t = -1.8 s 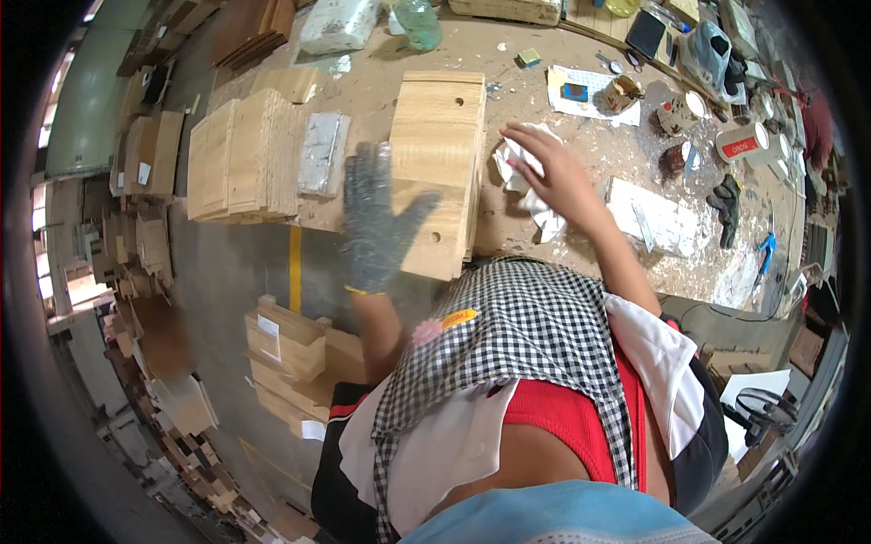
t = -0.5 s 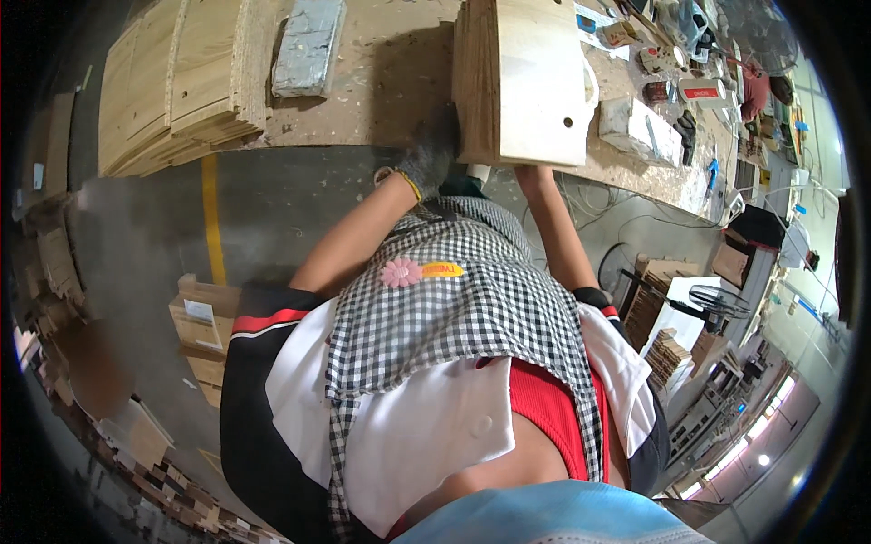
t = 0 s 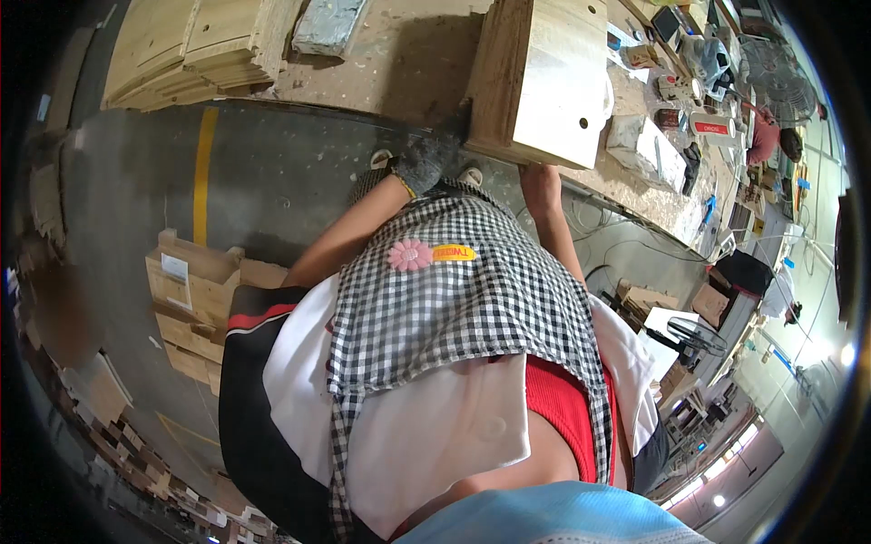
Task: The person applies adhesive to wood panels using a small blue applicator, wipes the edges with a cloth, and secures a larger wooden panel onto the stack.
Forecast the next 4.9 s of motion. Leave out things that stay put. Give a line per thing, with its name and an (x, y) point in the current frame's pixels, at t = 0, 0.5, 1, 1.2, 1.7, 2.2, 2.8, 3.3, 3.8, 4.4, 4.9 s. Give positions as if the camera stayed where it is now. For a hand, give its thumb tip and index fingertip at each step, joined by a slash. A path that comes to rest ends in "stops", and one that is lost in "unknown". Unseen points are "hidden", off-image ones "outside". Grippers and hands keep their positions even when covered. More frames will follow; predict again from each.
stack of light wood panels with drilled holes: (540, 79) (533, 75) (543, 54) (548, 57) (557, 54) (560, 56) (559, 59) (554, 57) (561, 56) (559, 53) (552, 58)
left hand: (465, 145)/(468, 108) (472, 134)/(462, 109) (509, 113)/(477, 55) (512, 107)/(487, 56) (517, 93)/(499, 46) (524, 102)/(501, 52) (517, 99)/(495, 56) (510, 104)/(490, 74) (528, 94)/(504, 51) (519, 111)/(496, 70) (504, 111)/(484, 80)
right hand: (526, 155)/(525, 143) (507, 162)/(511, 152) (557, 129)/(591, 93) (570, 127)/(590, 90) (608, 121)/(598, 87) (590, 125)/(599, 90) (588, 124)/(594, 94) (576, 139)/(583, 109) (591, 120)/(593, 98) (577, 139)/(588, 109) (572, 141)/(582, 116)

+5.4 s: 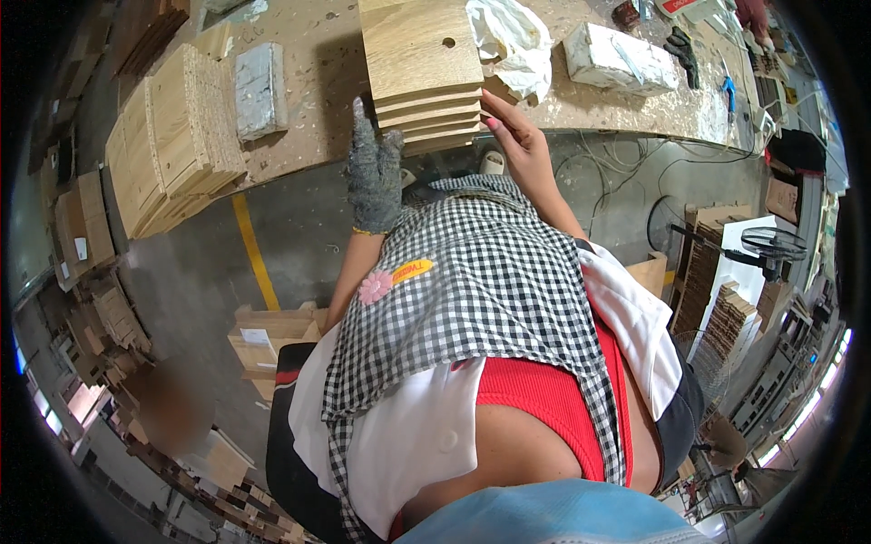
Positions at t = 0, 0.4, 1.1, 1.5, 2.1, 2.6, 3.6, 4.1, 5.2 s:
left hand: (398, 132)/(366, 106) (409, 138)/(380, 117) (408, 128)/(376, 105) (411, 127)/(384, 114) (402, 136)/(392, 131) (400, 130)/(392, 137) (396, 136)/(383, 127) (394, 138)/(386, 132) (407, 144)/(392, 133)

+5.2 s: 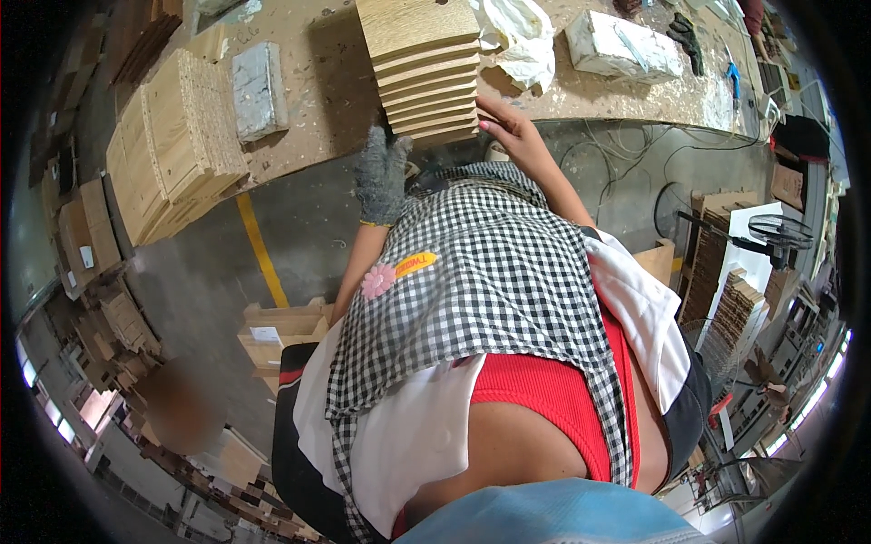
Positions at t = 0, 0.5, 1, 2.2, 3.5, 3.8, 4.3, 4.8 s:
left hand: (407, 137)/(393, 126) (408, 136)/(389, 131) (403, 126)/(389, 125) (398, 131)/(380, 119) (408, 136)/(389, 121) (408, 126)/(384, 112) (412, 132)/(390, 112) (412, 123)/(387, 104)

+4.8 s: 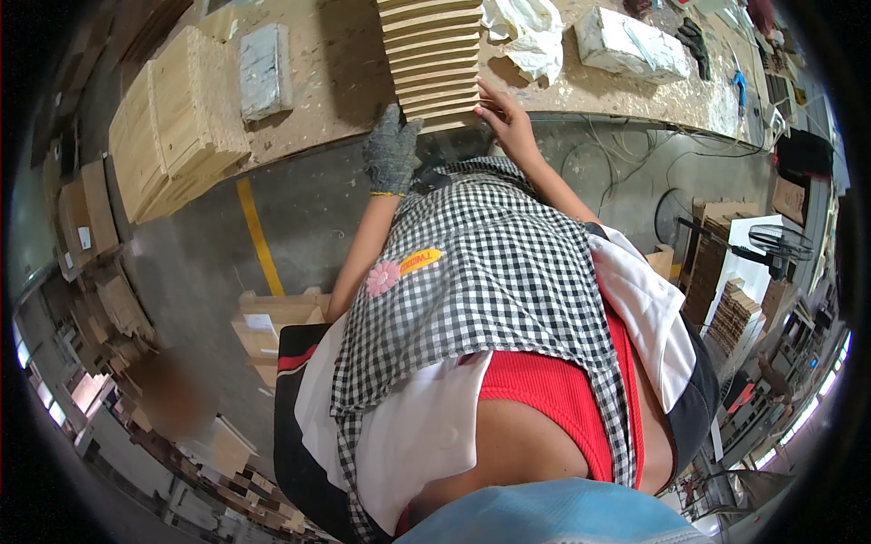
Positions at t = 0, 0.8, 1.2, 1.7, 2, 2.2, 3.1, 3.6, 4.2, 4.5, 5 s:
stack of light wood panels with drilled holes: (431, 37) (422, 39) (428, 38) (421, 39) (421, 40) (421, 41) (422, 46) (424, 36) (410, 15) outside outside
small dark red tin can: (638, 5) (638, 5) (638, 5) (638, 5) (638, 5) (638, 5) (638, 5) (638, 5) (638, 5) (638, 5) outside
left hand: (418, 121)/(393, 101) (408, 132)/(391, 116) (413, 129)/(388, 115) (406, 130)/(386, 119) (414, 137)/(389, 121) (415, 134)/(389, 118) (421, 140)/(394, 124) (421, 131)/(406, 120) (426, 138)/(399, 122) (400, 96)/(373, 77) (604, 38)/(588, 16)
right hand: (478, 111)/(477, 81) (474, 127)/(468, 98) (480, 122)/(474, 101) (474, 121)/(470, 104) (473, 124)/(471, 99) (472, 124)/(470, 100) (474, 130)/(471, 97) (477, 118)/(475, 88) (487, 118)/(485, 90) (556, 42)/(555, 23) outside

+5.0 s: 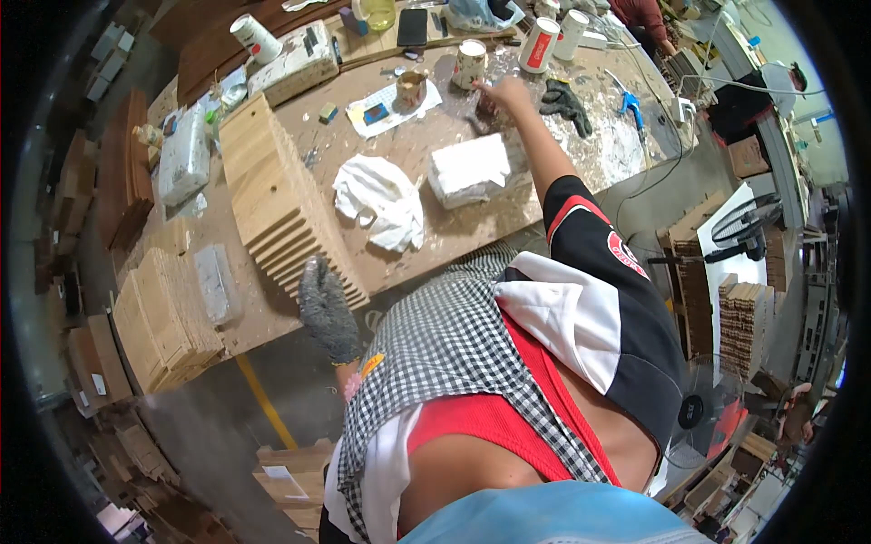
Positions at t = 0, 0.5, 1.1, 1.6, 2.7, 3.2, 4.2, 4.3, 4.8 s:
small dark red tin can: (489, 103) (532, 83) (523, 61) (523, 61) (523, 61) hidden hidden hidden hidden
small orange cap of filler: hidden (497, 90) (494, 88) (443, 98) (465, 72) stops
dark metal scraper blade: hidden hidden (488, 89) (454, 87) (442, 148) (444, 191) (432, 192) stops
thin silver metal blade: (485, 170) (485, 170) (485, 170) hidden (484, 120) (452, 194) (436, 200) stops
left hand: (327, 278)/(312, 265) (386, 206)/(376, 198) (406, 177)/(400, 169) (419, 148)/(411, 127) (451, 164)/(458, 167) (439, 202)/(440, 203) (428, 206)/(426, 205) (428, 206)/(427, 204) (422, 202)/(420, 205)
right hand: (468, 86)/(498, 94) (520, 73)/(534, 67) (492, 94)/(496, 76) (459, 99)/(436, 107) (480, 110)/(483, 98) (465, 184)/(461, 177) (451, 197)/(448, 192) stops

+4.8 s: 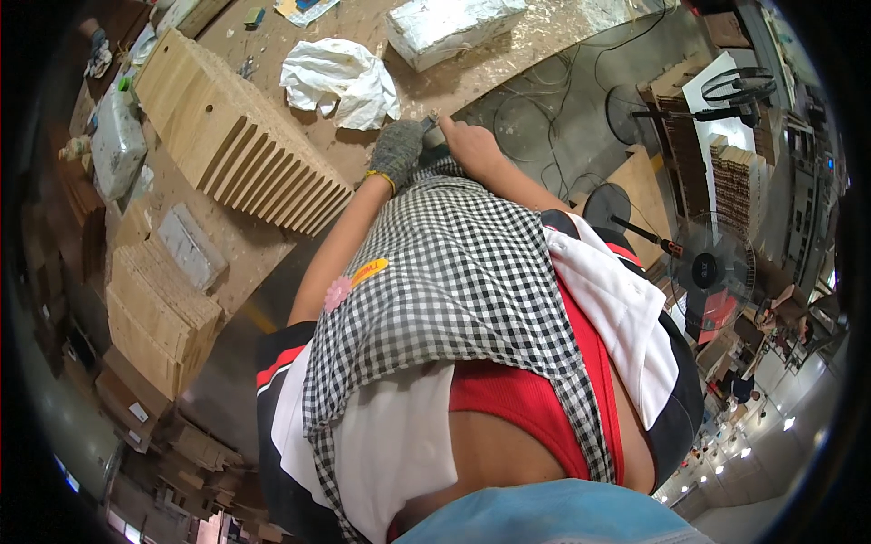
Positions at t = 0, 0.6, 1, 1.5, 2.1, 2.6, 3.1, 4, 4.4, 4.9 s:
thin silver metal blade: (434, 118) (437, 118) (442, 121) (438, 123) (455, 112) (443, 114) (440, 112) (446, 110) (443, 119) (452, 112)
left hand: (416, 137)/(415, 138) (413, 142)/(412, 139) (413, 137)/(413, 136) (418, 137)/(417, 135) (426, 136)/(427, 125) (430, 132)/(430, 114) (432, 129)/(426, 122) (432, 134)/(425, 127) (432, 137)/(428, 124) (436, 134)/(429, 120)

